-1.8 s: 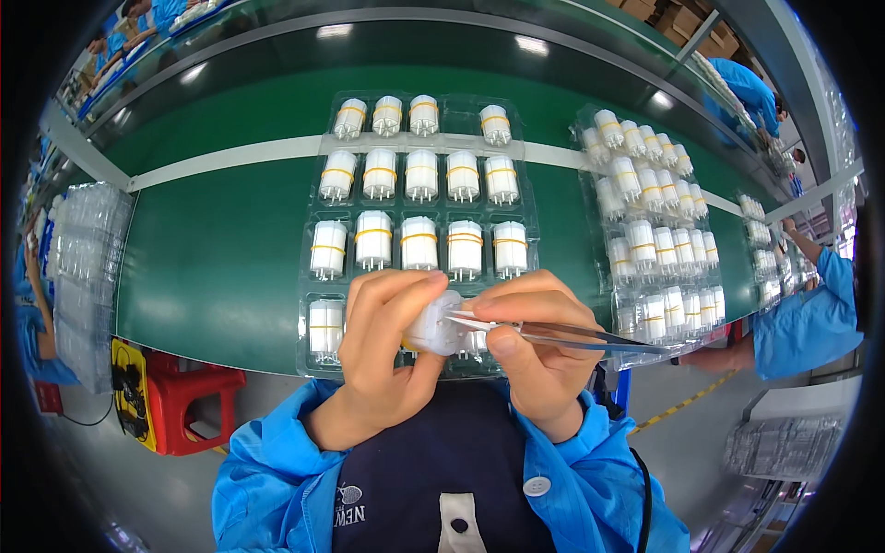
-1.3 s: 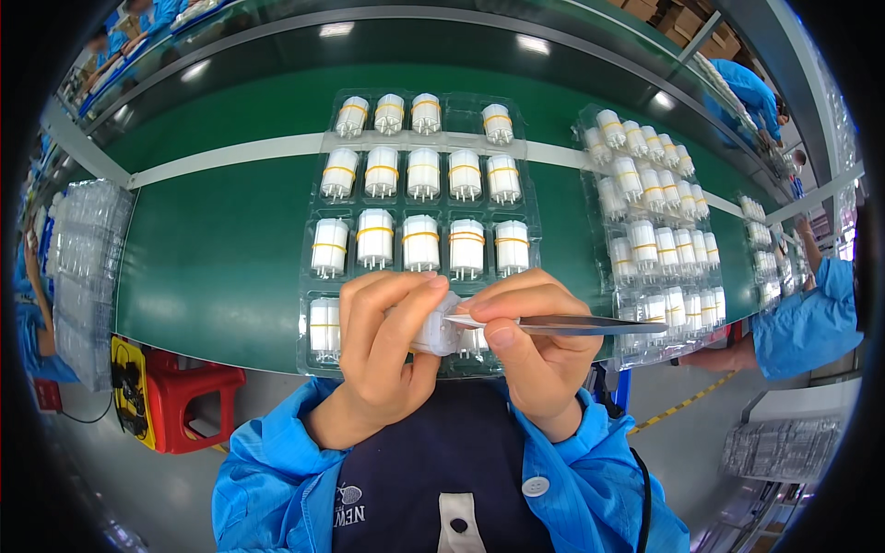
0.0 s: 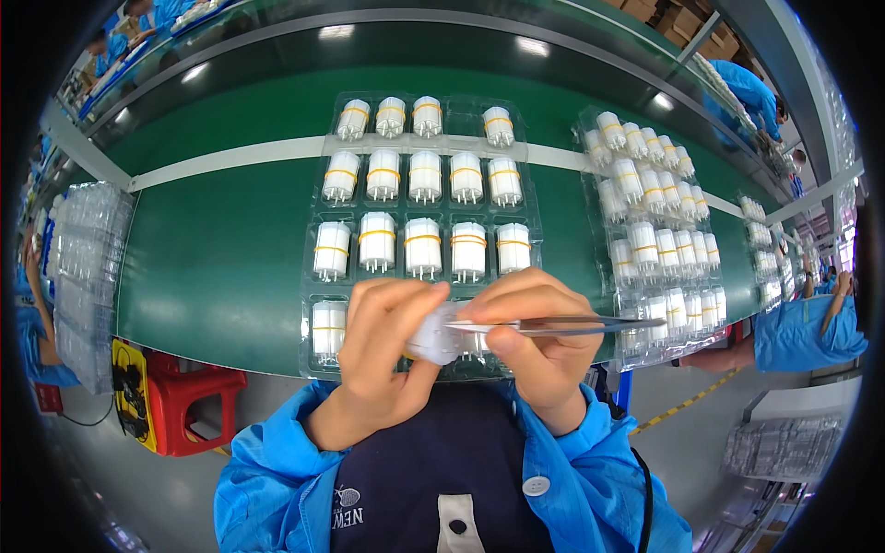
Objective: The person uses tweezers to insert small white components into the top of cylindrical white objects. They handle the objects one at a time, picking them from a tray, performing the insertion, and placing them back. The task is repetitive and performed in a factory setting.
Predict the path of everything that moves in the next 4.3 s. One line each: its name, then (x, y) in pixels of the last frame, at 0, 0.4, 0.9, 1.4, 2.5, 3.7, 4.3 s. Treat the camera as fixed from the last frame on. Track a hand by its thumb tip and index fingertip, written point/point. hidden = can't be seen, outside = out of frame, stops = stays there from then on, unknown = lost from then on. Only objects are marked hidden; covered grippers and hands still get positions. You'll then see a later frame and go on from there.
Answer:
metal tweezers with white tips: (556, 326) (553, 336) (545, 339) stops
white cylinder with yellow band: (436, 336) (433, 339) (432, 338) (416, 326) (430, 322) (433, 327) (431, 333)
left hand: (429, 335)/(437, 283) (439, 345)/(440, 290) (441, 339)/(434, 289) (448, 338)/(419, 284) (444, 340)/(418, 292) (440, 349)/(428, 291) (445, 364)/(435, 303)
right hand: (474, 334)/(473, 309) (468, 337)/(467, 314) (464, 331)/(459, 315) (458, 335)/(458, 314) (455, 339)/(458, 319) stops

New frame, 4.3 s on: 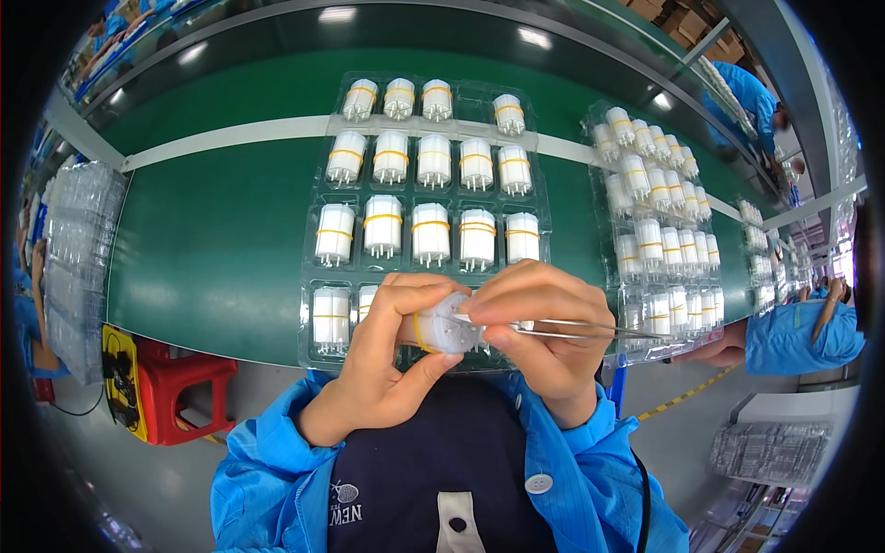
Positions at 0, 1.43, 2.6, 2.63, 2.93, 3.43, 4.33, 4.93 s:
left hand: (456, 356)/(450, 293) (449, 339)/(442, 276) (441, 332)/(443, 272) (441, 333)/(444, 272) (444, 339)/(445, 275) (448, 343)/(447, 275) (458, 349)/(459, 279) (458, 356)/(457, 286)

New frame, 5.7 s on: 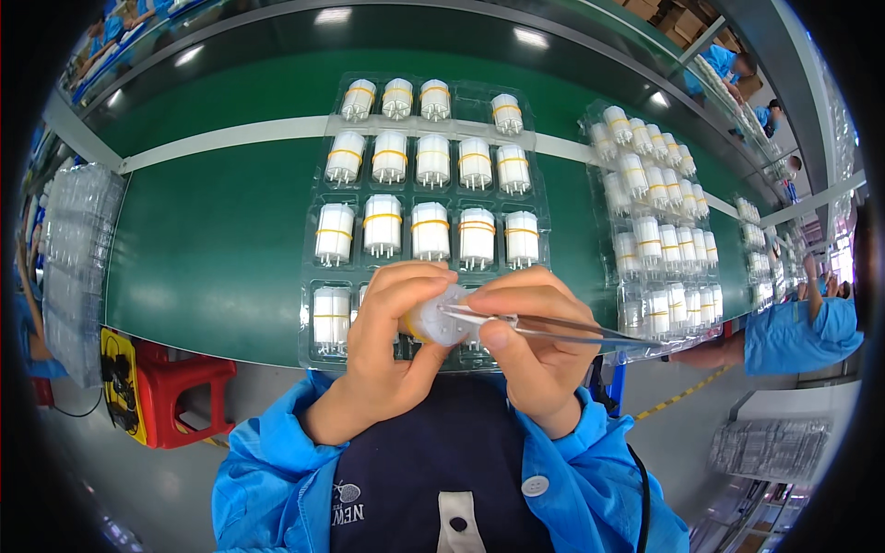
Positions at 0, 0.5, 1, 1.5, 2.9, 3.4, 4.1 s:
metal tweezers with white tips: (553, 329) (553, 326) (554, 316) (551, 312) (559, 311) (640, 257) (597, 255)
white cylinder with yellow band: (438, 317) (434, 320) (433, 317) (432, 318) (434, 325) (414, 310) (469, 97)
left hand: (453, 334)/(441, 278) (434, 325)/(435, 283) (423, 321)/(433, 279) (420, 323)/(432, 276) (452, 344)/(439, 286) (439, 339)/(419, 267) (484, 102)/(464, 87)
right hand: (473, 330)/(476, 302) (473, 318)/(473, 303) (475, 318)/(474, 298) (474, 316)/(473, 301) (475, 314)/(474, 296) (605, 242)/(593, 223) (550, 233)/(558, 223)

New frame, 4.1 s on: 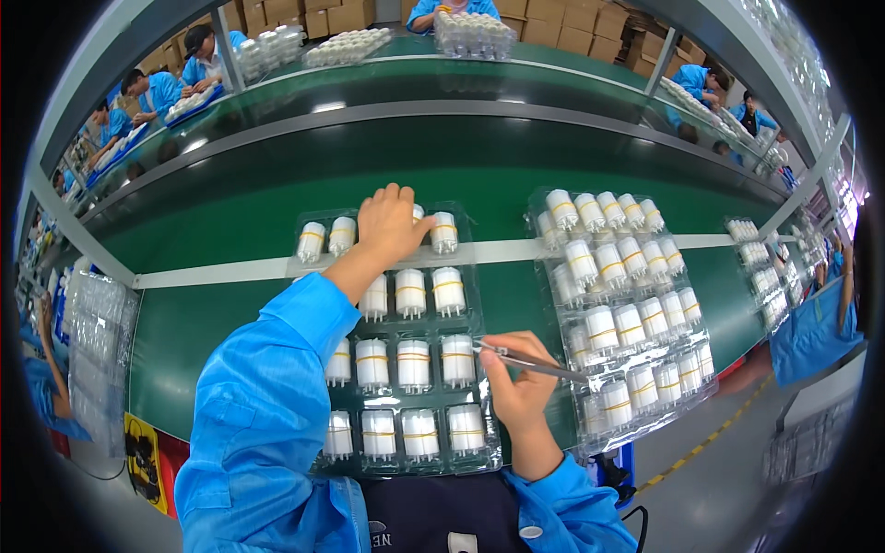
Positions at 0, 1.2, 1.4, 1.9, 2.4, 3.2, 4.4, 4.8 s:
metal tweezers with white tips: (532, 364) (470, 448) (462, 445) (454, 436) (454, 441) (460, 428) (450, 439) (452, 444)
white cylinder with yellow band: (415, 216) (395, 238) stops
white cylinder with yellow band: (444, 232) (383, 426) (386, 426) (381, 427) (379, 425) hidden (378, 434) (380, 435)
left hand: (427, 219)/(408, 207) (403, 443)/(381, 392) (401, 440)/(384, 395) (394, 442)/(382, 393) (393, 443)/(383, 394) unknown
right hand: (481, 351)/(488, 340) (409, 455)/(412, 428) (401, 445)/(400, 423) (397, 437)/(396, 423) (390, 438)/(384, 424) (403, 433)/(395, 420) (390, 441)/(389, 426) (388, 440)/(386, 429)

